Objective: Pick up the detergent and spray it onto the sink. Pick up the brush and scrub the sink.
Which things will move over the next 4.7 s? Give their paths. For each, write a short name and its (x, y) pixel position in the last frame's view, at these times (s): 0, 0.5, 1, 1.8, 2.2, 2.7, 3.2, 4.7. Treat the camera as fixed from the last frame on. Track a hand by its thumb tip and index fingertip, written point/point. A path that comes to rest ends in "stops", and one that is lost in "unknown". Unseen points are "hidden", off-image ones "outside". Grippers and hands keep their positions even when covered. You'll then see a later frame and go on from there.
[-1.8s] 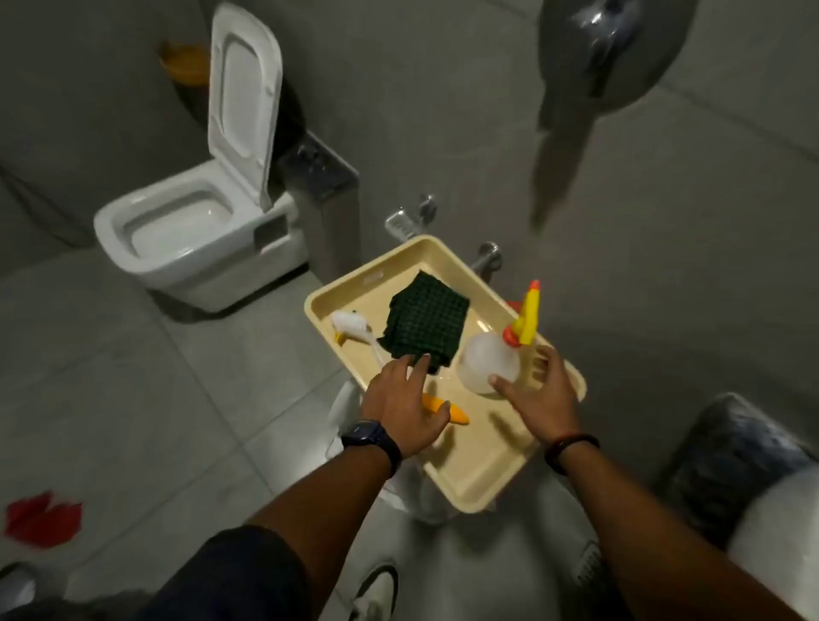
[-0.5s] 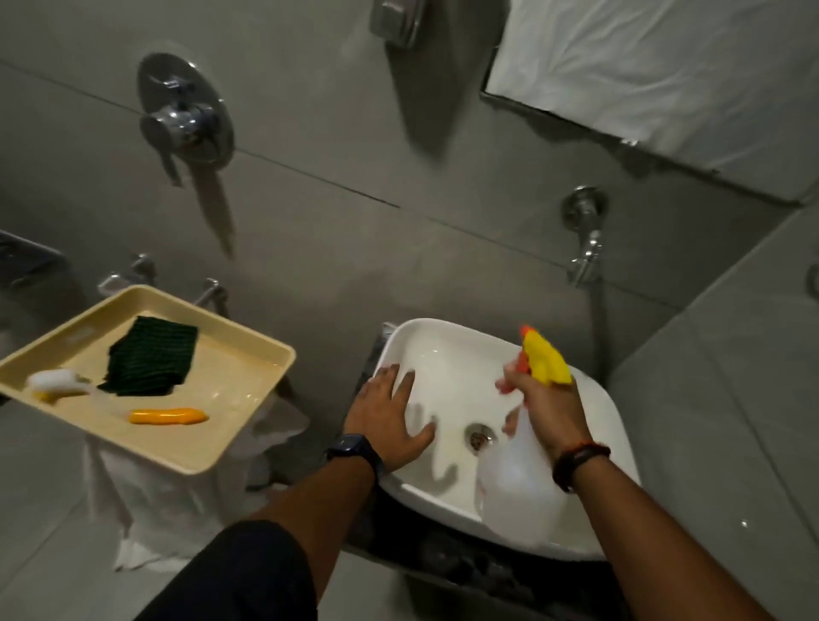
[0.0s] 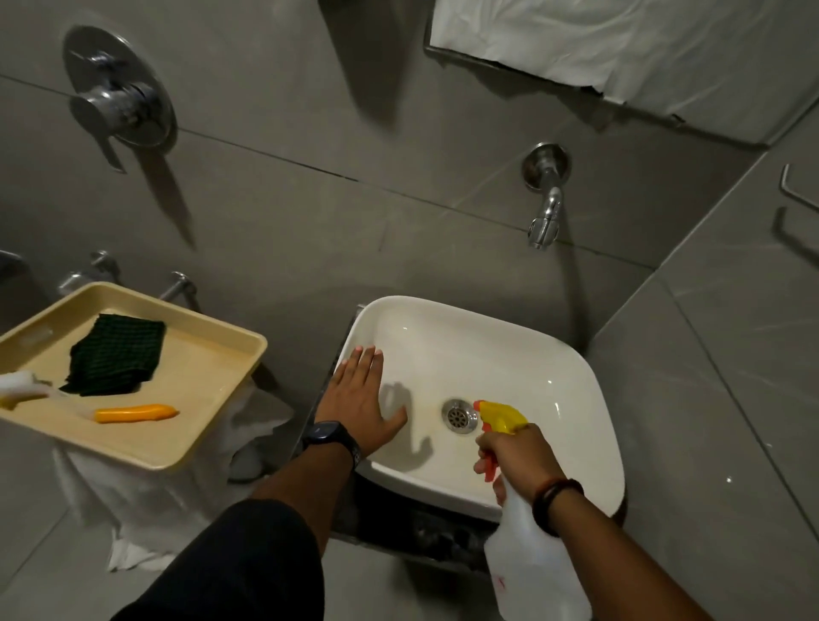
spray bottle with yellow nozzle: (527, 538) (577, 537) (541, 503) (193, 326) (185, 342) stops
white brush with orange handle: (82, 406) (82, 406) (82, 406) (82, 406) (82, 406) (100, 406) (98, 358) (527, 418)
left hand: (405, 403)/(378, 347) (405, 402)/(378, 347) (400, 401)/(376, 354) (103, 392)/(87, 370) (103, 392)/(88, 375) (90, 394)/(73, 375) (100, 391)/(53, 354) (392, 393)/(372, 338)
right hand: (484, 445)/(478, 445) (538, 442)/(521, 429) (502, 412)/(489, 375) (167, 286)/(172, 251) (154, 309)/(183, 281) (121, 425)/(122, 398) (126, 368)/(158, 395) (534, 422)/(556, 457)

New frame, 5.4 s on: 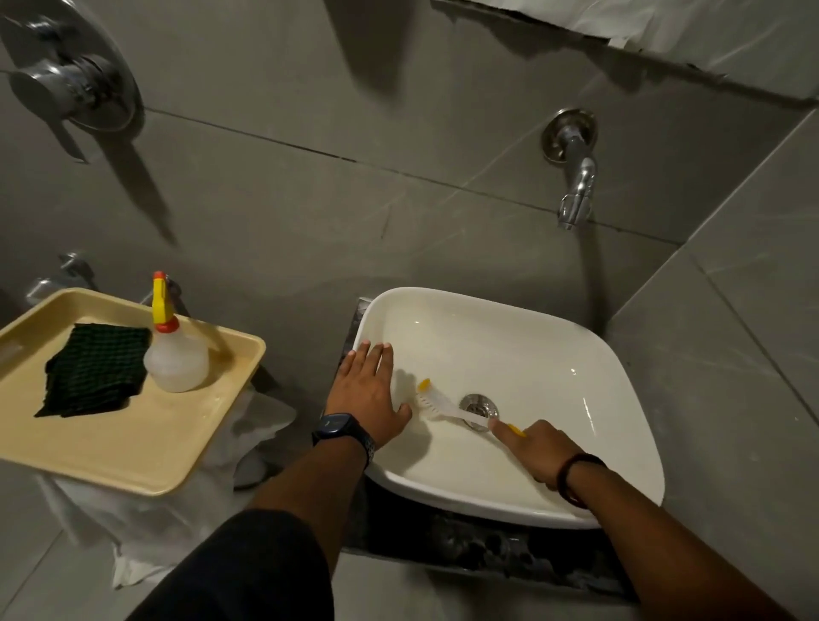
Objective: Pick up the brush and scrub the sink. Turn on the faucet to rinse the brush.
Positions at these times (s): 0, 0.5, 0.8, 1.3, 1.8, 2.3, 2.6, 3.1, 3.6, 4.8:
white brush with orange handle: (471, 417) (528, 450) (494, 407) (559, 425) (462, 398) (494, 441) (478, 421) (486, 449) (548, 460) (592, 350)
left hand: (408, 396)/(387, 339) (409, 399)/(387, 340) (407, 398)/(386, 339) (408, 399)/(387, 341) (408, 398)/(387, 341) (409, 398)/(388, 341) (420, 404)/(402, 346) (410, 397)/(389, 339) (403, 401)/(381, 349) (565, 186)/(578, 209)
right hand: (493, 415)/(521, 454) (547, 457)/(579, 492) (507, 413)/(536, 442) (564, 428)/(593, 461) (475, 401)/(502, 430) (519, 433)/(555, 473) (494, 425)/(525, 460) (507, 442)/(545, 491) (573, 454)/(610, 511) (619, 359)/(643, 421)

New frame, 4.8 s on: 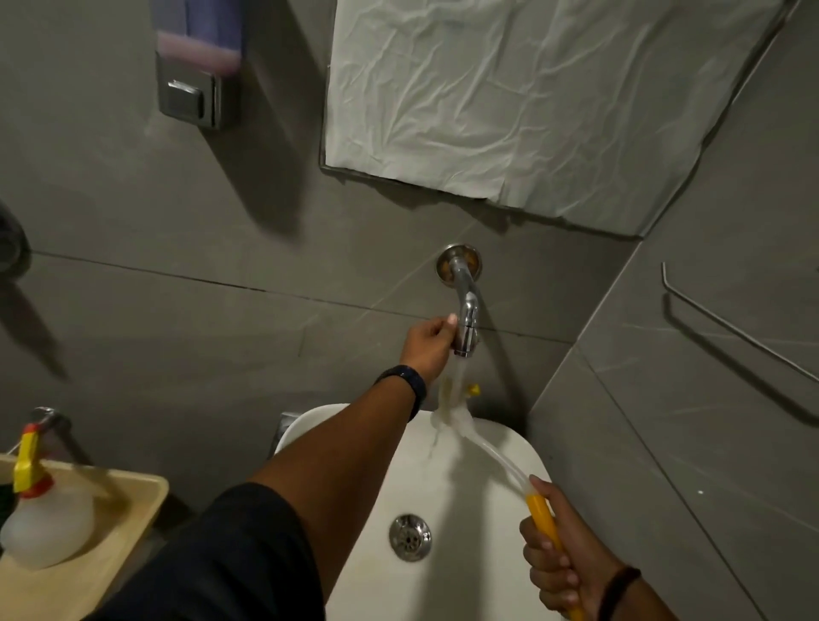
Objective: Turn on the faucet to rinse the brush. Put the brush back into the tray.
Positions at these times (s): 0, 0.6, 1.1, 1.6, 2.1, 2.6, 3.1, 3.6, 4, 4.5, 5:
white brush with orange handle: (505, 464) (521, 450) (507, 445) (522, 441) (507, 454) (544, 424) (555, 423) (552, 418) (554, 411) (390, 403) outside
left hand: (456, 314)/(470, 334) (491, 329)/(471, 333) (489, 329)/(470, 331) (488, 329)/(472, 334) (487, 331)/(458, 331) (479, 331)/(471, 278) (467, 338)/(466, 280) (465, 340)/(466, 280) (472, 344)/(465, 285) (261, 435)/(221, 379) outside
right hand: (525, 480)/(553, 549) (542, 460)/(591, 526) (528, 454)/(554, 527) (534, 435)/(565, 503) (521, 455)/(557, 523) (573, 443)/(597, 482) (592, 440)/(629, 499) (582, 436)/(621, 487) (581, 424)/(613, 475) (417, 446)/(443, 515) outside

